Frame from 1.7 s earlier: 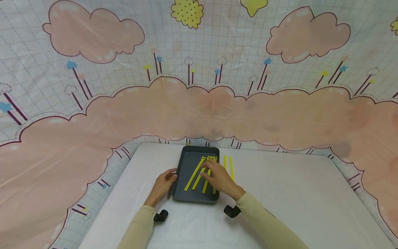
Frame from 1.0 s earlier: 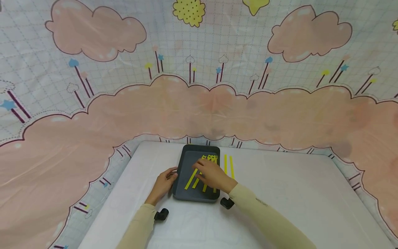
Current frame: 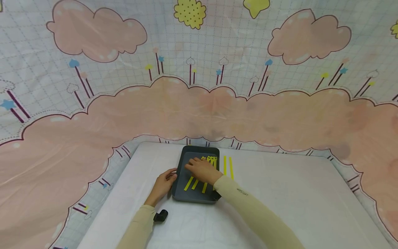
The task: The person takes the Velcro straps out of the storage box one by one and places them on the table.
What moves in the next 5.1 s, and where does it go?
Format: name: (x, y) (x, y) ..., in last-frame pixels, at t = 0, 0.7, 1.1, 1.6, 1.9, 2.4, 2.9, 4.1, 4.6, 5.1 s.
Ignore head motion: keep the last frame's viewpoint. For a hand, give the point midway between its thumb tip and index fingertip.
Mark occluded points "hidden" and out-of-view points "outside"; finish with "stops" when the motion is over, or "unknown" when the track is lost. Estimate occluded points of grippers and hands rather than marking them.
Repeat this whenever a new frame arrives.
yellow Velcro strap: (194, 174) (194, 173) (194, 174) (192, 174) (191, 174) (190, 174) (189, 171) (191, 163) (197, 161) (205, 161)
right hand: (185, 172) (186, 172) (186, 172) (183, 173) (181, 174) (182, 173) (181, 169) (187, 163) (192, 162) (199, 159)

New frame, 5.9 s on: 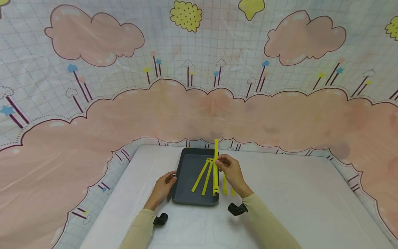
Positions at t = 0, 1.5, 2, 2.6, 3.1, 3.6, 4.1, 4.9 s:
yellow Velcro strap: (216, 165) (238, 172) (241, 174) (241, 174) stops
right hand: (212, 161) (234, 167) (238, 168) (238, 170) (238, 172) (237, 171) (238, 170) (233, 165)

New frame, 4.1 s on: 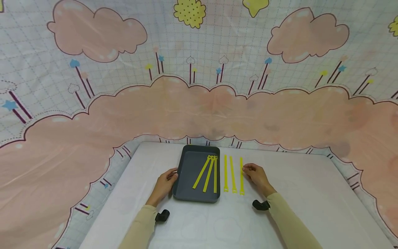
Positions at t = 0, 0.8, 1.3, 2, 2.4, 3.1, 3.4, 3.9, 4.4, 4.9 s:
right hand: (239, 167) (234, 162) (230, 163) (219, 166) (212, 168) (203, 173) (199, 176) (197, 178) (197, 175) (195, 172)

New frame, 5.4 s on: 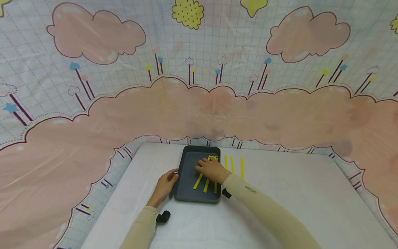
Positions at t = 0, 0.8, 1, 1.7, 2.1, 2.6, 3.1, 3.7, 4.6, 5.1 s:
yellow Velcro strap: (202, 174) (202, 174) (201, 174) (198, 176) (198, 176) (198, 175) (198, 168) (198, 164) (205, 160) (208, 162)
right hand: (195, 171) (194, 171) (193, 173) (191, 175) (190, 176) (192, 175) (192, 166) (193, 165) (198, 161) (200, 160)

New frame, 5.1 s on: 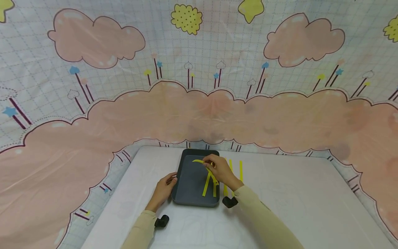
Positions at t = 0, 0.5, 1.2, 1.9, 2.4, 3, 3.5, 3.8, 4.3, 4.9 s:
yellow Velcro strap: (207, 165) (214, 165) (224, 166) (239, 168) (245, 171) (250, 175) (252, 176) stops
right hand: (199, 163) (208, 159) (220, 161) (234, 163) (240, 166) (245, 170) (247, 172) stops

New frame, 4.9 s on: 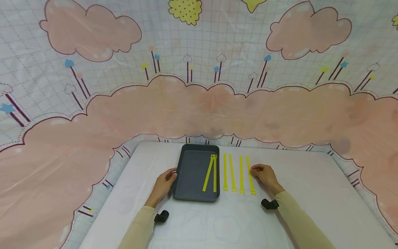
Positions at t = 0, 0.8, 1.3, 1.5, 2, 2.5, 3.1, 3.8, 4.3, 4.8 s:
right hand: (247, 169) (245, 165) (237, 164) (234, 165) (227, 168) (220, 170) (213, 172) (204, 175) (201, 177) (200, 176)

